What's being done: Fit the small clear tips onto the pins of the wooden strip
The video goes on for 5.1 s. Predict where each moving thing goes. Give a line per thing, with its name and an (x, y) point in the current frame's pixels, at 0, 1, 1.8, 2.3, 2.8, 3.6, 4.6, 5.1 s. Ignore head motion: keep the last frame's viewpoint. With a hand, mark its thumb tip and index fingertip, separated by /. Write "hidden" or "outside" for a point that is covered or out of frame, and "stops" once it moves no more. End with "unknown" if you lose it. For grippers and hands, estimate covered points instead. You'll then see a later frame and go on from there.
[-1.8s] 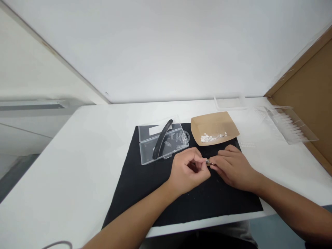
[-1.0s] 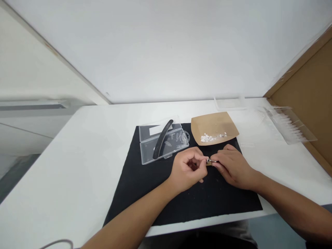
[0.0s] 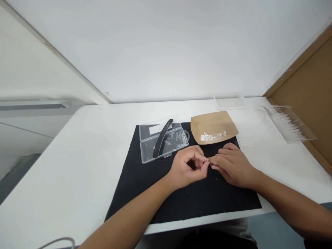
small metal pin stand: (210, 162) (212, 163) (216, 164) (216, 166) (215, 162) (214, 161) (211, 161) (208, 161)
left hand: (208, 164)/(206, 165) (212, 164)/(206, 163) (213, 167)/(215, 166) (213, 168)/(218, 166) (213, 164)/(215, 162) (210, 163)/(212, 166) (208, 163)/(206, 170) (206, 166)/(201, 172)
right hand: (213, 164)/(212, 165) (212, 164)/(211, 164) (218, 162)/(214, 165) (218, 168)/(217, 172) (216, 166)/(216, 166) (215, 162)/(216, 166) (214, 161)/(214, 164) (212, 163)/(211, 166)

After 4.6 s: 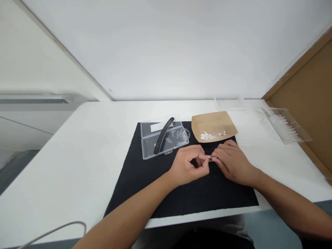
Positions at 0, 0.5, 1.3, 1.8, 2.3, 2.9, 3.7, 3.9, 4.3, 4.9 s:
small metal pin stand: (211, 158) (208, 158) (208, 160) (211, 160) (213, 159) (215, 159) (215, 163) stops
left hand: (208, 160)/(206, 166) (206, 162)/(201, 168) (207, 162)/(202, 168) (211, 162)/(209, 165) (212, 162)/(210, 164) (213, 165)/(213, 165) (215, 166)/(212, 169) (216, 165)/(213, 167) (214, 163)/(212, 164) (216, 162)/(210, 163)
right hand: (213, 158)/(213, 162) (212, 160)/(211, 163) (212, 160)/(210, 165) (214, 158)/(211, 164) (214, 156)/(212, 163) (215, 158)/(213, 162) (218, 157)/(212, 160) (219, 157)/(212, 159) (220, 155)/(213, 158) (220, 155)/(213, 158)

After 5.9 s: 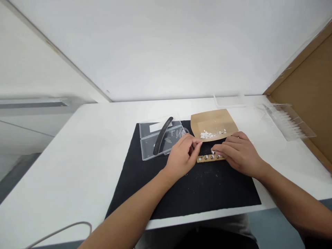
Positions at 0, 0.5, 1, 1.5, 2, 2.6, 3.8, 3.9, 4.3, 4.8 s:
small metal pin stand: (213, 151) (215, 143) (214, 144) (214, 144) (213, 144) (213, 143) (211, 155) stops
left hand: (200, 143)/(201, 146) (196, 136)/(197, 137) (197, 136)/(196, 139) (197, 137)/(198, 138) (195, 136)/(196, 138) (197, 135)/(197, 138) (212, 159)/(213, 151) (211, 159)/(214, 152) (208, 162)/(210, 158) (200, 159)/(201, 157)
right hand: (218, 150)/(214, 150) (219, 144)/(217, 142) (218, 145)/(216, 143) (217, 145)/(215, 143) (217, 145)/(215, 143) (217, 145)/(215, 143) (215, 154)/(212, 153) (215, 155)/(213, 154) (211, 161)/(209, 155) (211, 167)/(209, 156)

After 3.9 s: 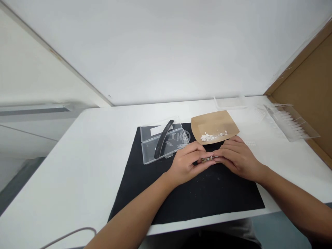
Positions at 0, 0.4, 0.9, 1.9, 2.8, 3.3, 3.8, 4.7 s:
left hand: (213, 163)/(215, 155) (209, 165)/(212, 161) (202, 162)/(202, 160) (201, 162)/(202, 160) (201, 162)/(202, 161) (201, 164)/(200, 159) (199, 163)/(200, 162) (200, 163)/(200, 162)
right hand: (217, 158)/(214, 157) (213, 164)/(211, 158) (212, 170)/(210, 159) (213, 165)/(211, 160) (213, 164)/(211, 160) (211, 163)/(208, 155) (208, 164)/(207, 158) (208, 161)/(209, 160)

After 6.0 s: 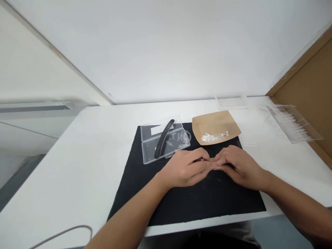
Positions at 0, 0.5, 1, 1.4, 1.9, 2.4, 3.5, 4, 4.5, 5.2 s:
left hand: (209, 168)/(214, 166) (209, 166)/(215, 165) (210, 162)/(212, 163) (210, 161)/(215, 159) (210, 160)/(213, 159) (206, 159)/(212, 158) (208, 160)/(209, 161) (207, 164)/(208, 165) (207, 167)/(204, 169) (214, 172)/(204, 169)
right hand: (216, 166)/(215, 168) (216, 167)/(215, 167) (214, 166)/(214, 163) (216, 162)/(214, 162) (215, 163)/(215, 161) (214, 161)/(215, 161) (213, 162)/(214, 163) (214, 166)/(213, 167) (213, 167)/(214, 171) (214, 166)/(216, 176)

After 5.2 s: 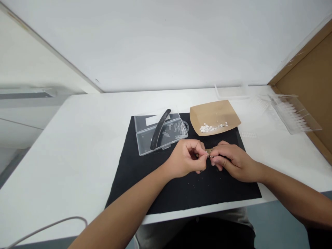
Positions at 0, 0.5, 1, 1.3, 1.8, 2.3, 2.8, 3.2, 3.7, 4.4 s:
left hand: (213, 163)/(202, 160) (214, 157)/(205, 158) (212, 162)/(211, 160) (213, 161)/(213, 160) (214, 162)/(208, 159) (211, 164)/(206, 160) (211, 161)/(210, 159) (208, 163)/(209, 162) (209, 161)/(206, 161) (210, 160)/(209, 157)
right hand: (212, 157)/(214, 167) (213, 157)/(214, 166) (215, 158)/(213, 165) (216, 158)/(213, 165) (214, 157)/(212, 163) (213, 158)/(213, 164) (213, 159)/(207, 156) (213, 158)/(209, 157) stops

